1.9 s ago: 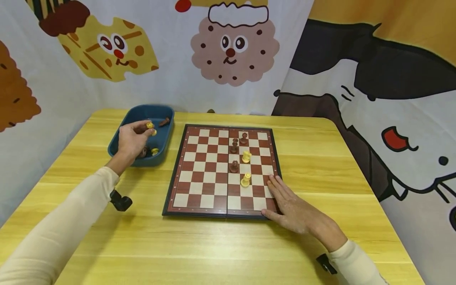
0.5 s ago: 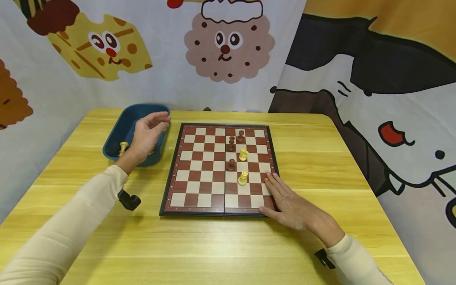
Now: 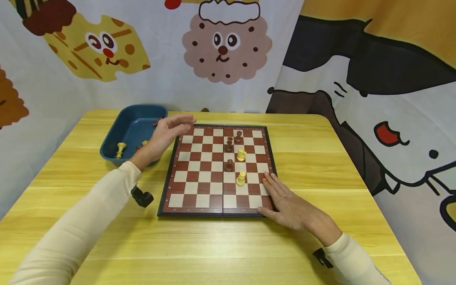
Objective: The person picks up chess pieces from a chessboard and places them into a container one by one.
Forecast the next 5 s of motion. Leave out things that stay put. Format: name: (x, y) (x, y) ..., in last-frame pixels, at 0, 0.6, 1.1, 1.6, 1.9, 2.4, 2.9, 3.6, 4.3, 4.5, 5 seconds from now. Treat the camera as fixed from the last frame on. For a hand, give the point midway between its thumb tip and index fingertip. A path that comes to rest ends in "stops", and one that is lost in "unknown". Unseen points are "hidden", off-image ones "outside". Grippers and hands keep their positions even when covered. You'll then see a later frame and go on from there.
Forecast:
tall dark brown chess piece: (229, 145) (229, 145) (229, 145) (230, 145) (230, 145) (230, 145) (224, 139) (205, 137) (171, 127) (160, 129) (145, 136)
left hand: (192, 120) (215, 125) (230, 138) (234, 142) (234, 142) (233, 139) (228, 134) (208, 131) (174, 121) (161, 122) (144, 126)

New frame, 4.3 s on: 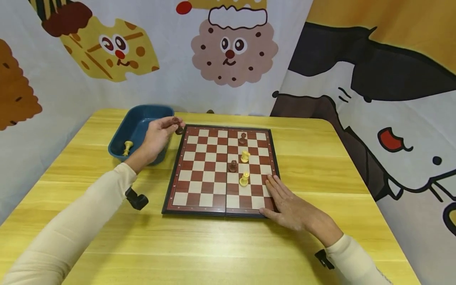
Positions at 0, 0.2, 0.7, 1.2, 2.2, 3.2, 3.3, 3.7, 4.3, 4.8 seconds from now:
tall dark brown chess piece: (178, 127) (168, 128) (152, 135) (160, 145) stops
dark brown chess rook: (233, 166) (233, 166) (233, 166) (233, 166) (233, 166) (233, 167) (234, 167) (234, 166) (227, 151) (212, 146)
left hand: (181, 121) (168, 122) (151, 126) (153, 127) (219, 144) (238, 165) (238, 165) (240, 162) (232, 147) (216, 141)

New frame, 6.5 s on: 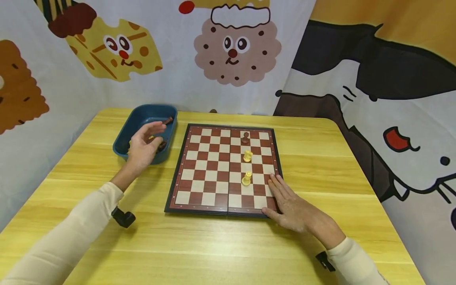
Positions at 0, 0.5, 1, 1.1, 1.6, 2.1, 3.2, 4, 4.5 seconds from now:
cream chess rook: (247, 179) (247, 179) (247, 179) (247, 179) (247, 179) (248, 178) (213, 144) (167, 132) (153, 143)
left hand: (162, 129) (190, 138) (232, 161) (236, 162) (253, 175) (254, 175) (218, 139) (170, 124) (149, 118)

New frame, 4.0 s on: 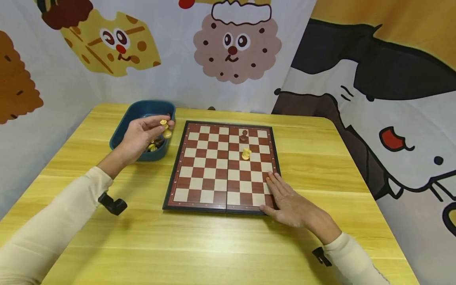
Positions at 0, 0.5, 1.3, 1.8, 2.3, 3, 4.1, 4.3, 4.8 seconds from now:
cream chess rook: (166, 129) (151, 140) stops
cream chess knight: (246, 154) (246, 154) (246, 154) (246, 154) (246, 154) (246, 154) (247, 154) (246, 154) (243, 145)
left hand: (169, 121) (148, 114) (187, 124) (215, 131) (229, 142) (250, 151) (251, 153) (251, 152) (247, 143)

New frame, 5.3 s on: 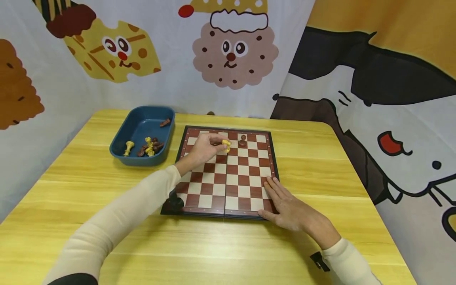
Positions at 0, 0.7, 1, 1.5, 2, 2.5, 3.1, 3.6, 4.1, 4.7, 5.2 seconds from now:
cream chess knight: (227, 146) (195, 133) (173, 128) (150, 133) (161, 142) stops
left hand: (229, 144) (197, 130) (175, 125) (151, 128) (147, 123) (160, 123) (188, 117) (216, 121) (228, 125) (242, 129) (247, 138)

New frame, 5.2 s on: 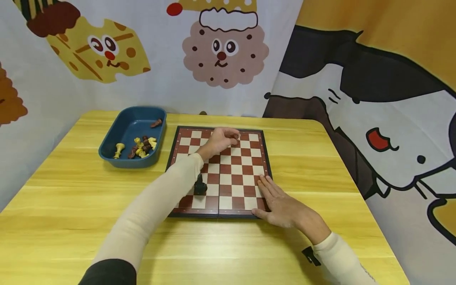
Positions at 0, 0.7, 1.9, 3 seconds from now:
dark brown chess pawn: (235, 140) (235, 141) (205, 127) (144, 144)
left hand: (239, 137) (240, 138) (211, 123) (145, 126)

